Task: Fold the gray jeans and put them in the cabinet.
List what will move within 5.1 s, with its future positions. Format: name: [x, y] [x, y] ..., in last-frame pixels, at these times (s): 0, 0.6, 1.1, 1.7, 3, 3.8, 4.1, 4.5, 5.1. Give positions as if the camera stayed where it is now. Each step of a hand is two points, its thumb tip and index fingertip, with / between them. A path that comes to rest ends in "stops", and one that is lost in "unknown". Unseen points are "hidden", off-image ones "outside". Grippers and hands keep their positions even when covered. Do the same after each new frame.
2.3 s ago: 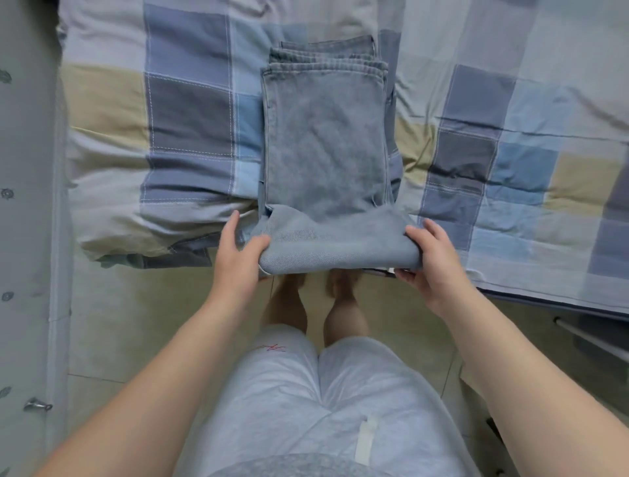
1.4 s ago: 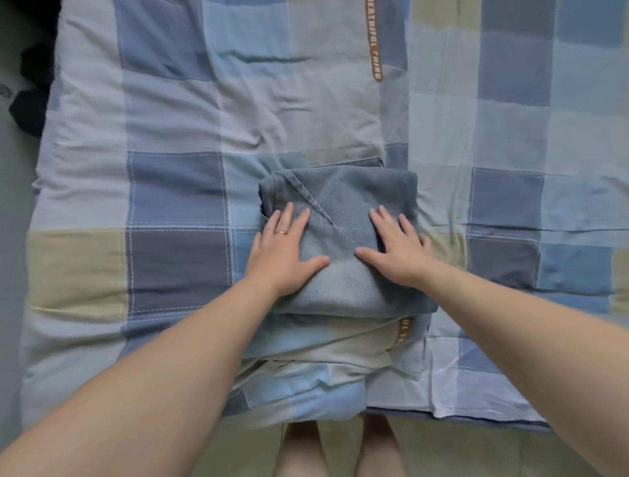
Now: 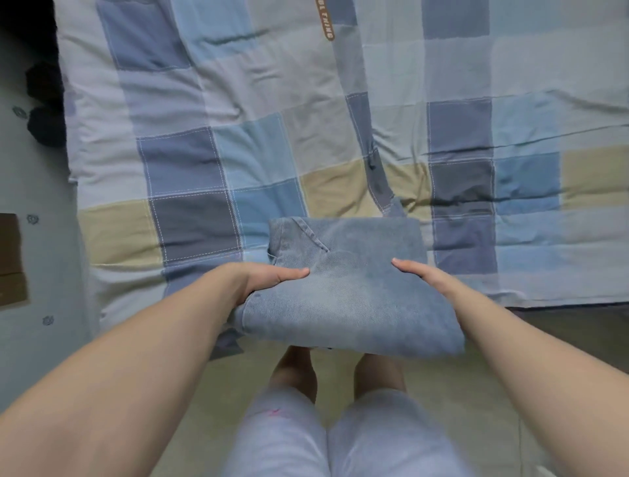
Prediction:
gray jeans: [349, 285] outside hidden hidden outside outside outside outside outside
left hand: [310, 272]/[304, 300] [381, 370]/[366, 363] unknown
right hand: [391, 265]/[382, 278] [599, 466]/[599, 443] unknown

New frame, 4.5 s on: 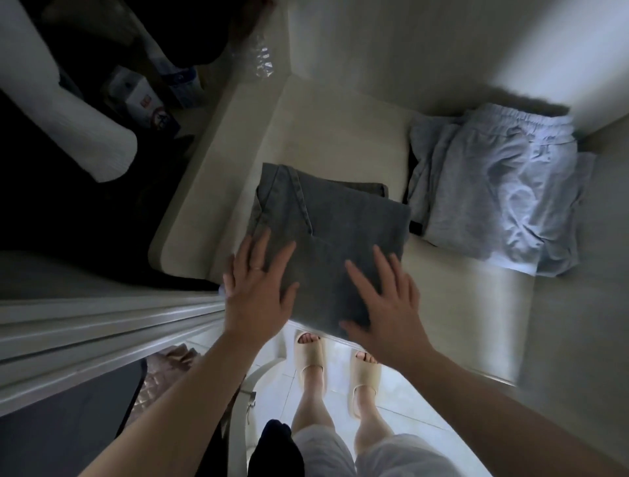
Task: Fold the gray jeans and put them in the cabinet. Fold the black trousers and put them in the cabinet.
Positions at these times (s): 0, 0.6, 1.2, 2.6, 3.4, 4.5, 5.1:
gray jeans: [324, 251] [328, 209] [342, 120] outside outside hidden hidden
black trousers: [275, 451] [275, 451] [275, 451] [275, 451] outside hidden hidden
left hand: [294, 284]/[289, 246] [303, 283]/[303, 235] [305, 175]/[312, 145] outside outside unknown
right hand: [341, 321]/[352, 260] [344, 293]/[338, 247] [343, 191]/[346, 154] outside outside unknown

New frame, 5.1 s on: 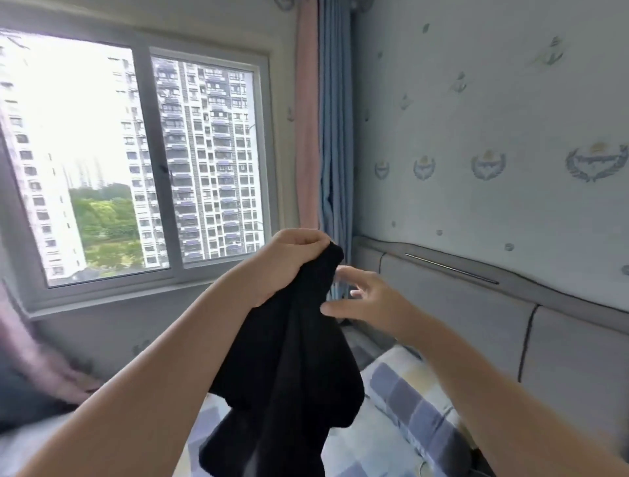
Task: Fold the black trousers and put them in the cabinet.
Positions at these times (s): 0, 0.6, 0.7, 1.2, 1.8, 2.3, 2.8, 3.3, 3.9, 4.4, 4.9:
black trousers: [290, 374] [248, 370] [257, 386] [306, 431] [308, 430] [307, 447] [324, 428] [326, 409] [322, 424] [340, 441] [322, 455]
left hand: [329, 242]/[336, 263] [213, 231]/[230, 236] [198, 244]/[213, 246] [308, 373]/[296, 374] [277, 388]/[287, 382] [283, 405]/[291, 411] [319, 388]/[289, 374] [327, 373]/[323, 367] [274, 343]/[279, 353] [319, 418]/[325, 414] [292, 377]/[297, 378]
right hand: [318, 304]/[311, 276] [293, 374]/[286, 374] [306, 390]/[302, 393] [305, 354]/[304, 365] [304, 367]/[295, 370] [310, 445]/[299, 404] [325, 396]/[313, 379] [316, 353]/[310, 337] [313, 400]/[309, 403] [303, 371]/[300, 369] outside/[316, 455]

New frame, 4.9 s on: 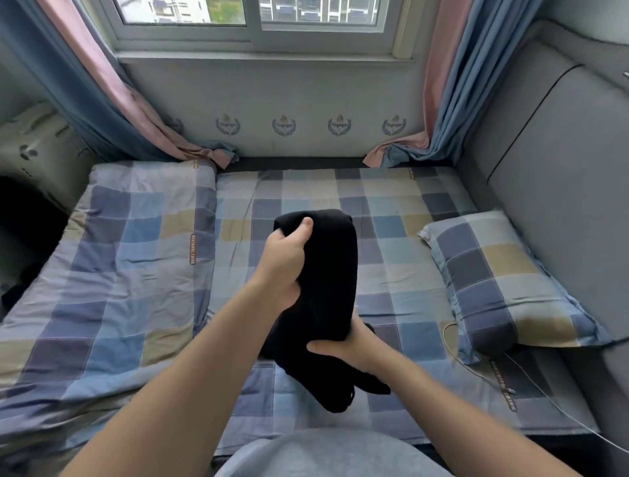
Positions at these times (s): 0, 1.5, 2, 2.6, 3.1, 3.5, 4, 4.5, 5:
black trousers: [322, 310] [322, 337] [333, 324] [351, 331] [330, 320] [316, 320] [310, 345] [310, 346] [309, 329]
left hand: [308, 216]/[315, 219] [309, 247]/[313, 253] [280, 254]/[281, 266] [306, 258]/[314, 252] [262, 260]/[278, 252] [200, 287]/[217, 279] [184, 341]/[192, 338] [200, 347]/[212, 344] [199, 300]/[206, 294]
right hand: [307, 347]/[320, 303] [341, 298]/[334, 297] [346, 282]/[327, 278] [344, 267]/[341, 268] [390, 272]/[384, 269] [437, 286]/[426, 282] [441, 297]/[430, 288] [414, 302]/[405, 303] [406, 284]/[394, 282]

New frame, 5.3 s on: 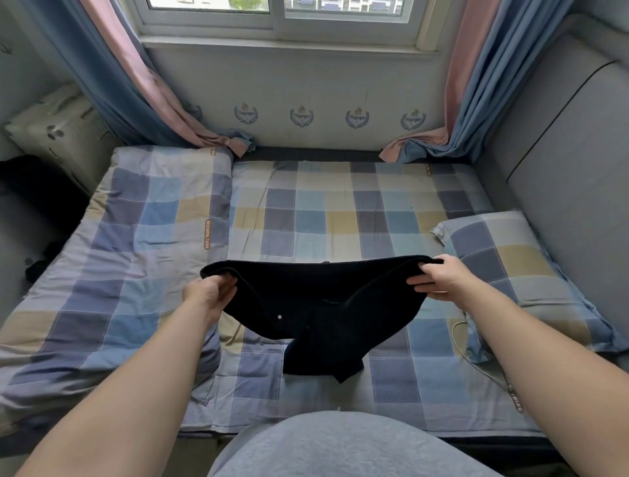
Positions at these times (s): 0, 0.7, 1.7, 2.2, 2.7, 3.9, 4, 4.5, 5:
black trousers: [324, 310] [335, 268] outside outside outside outside outside outside [132, 223]
left hand: [231, 279]/[232, 275] [202, 185]/[205, 198] outside outside outside unknown
right hand: [423, 265]/[418, 269] [435, 170]/[428, 170] outside unknown

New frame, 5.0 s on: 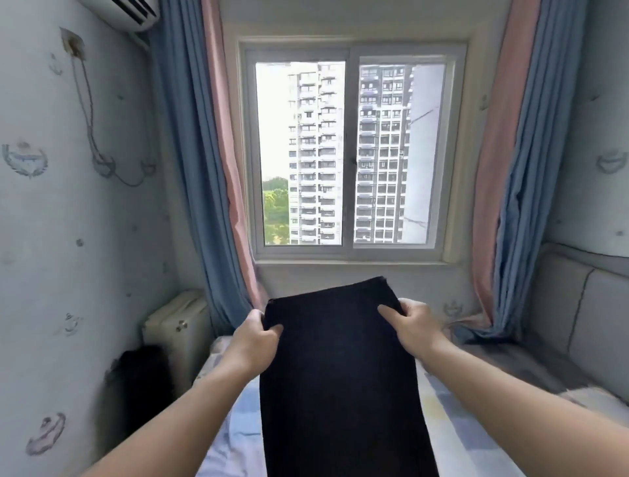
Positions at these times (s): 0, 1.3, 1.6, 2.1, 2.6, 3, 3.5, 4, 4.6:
black trousers: [342, 388] outside outside outside outside outside outside outside outside
left hand: [279, 321]/[276, 325] [282, 476]/[272, 468] outside outside outside outside outside outside outside
right hand: [379, 305]/[375, 314] [305, 476]/[313, 453] outside outside outside outside outside outside outside

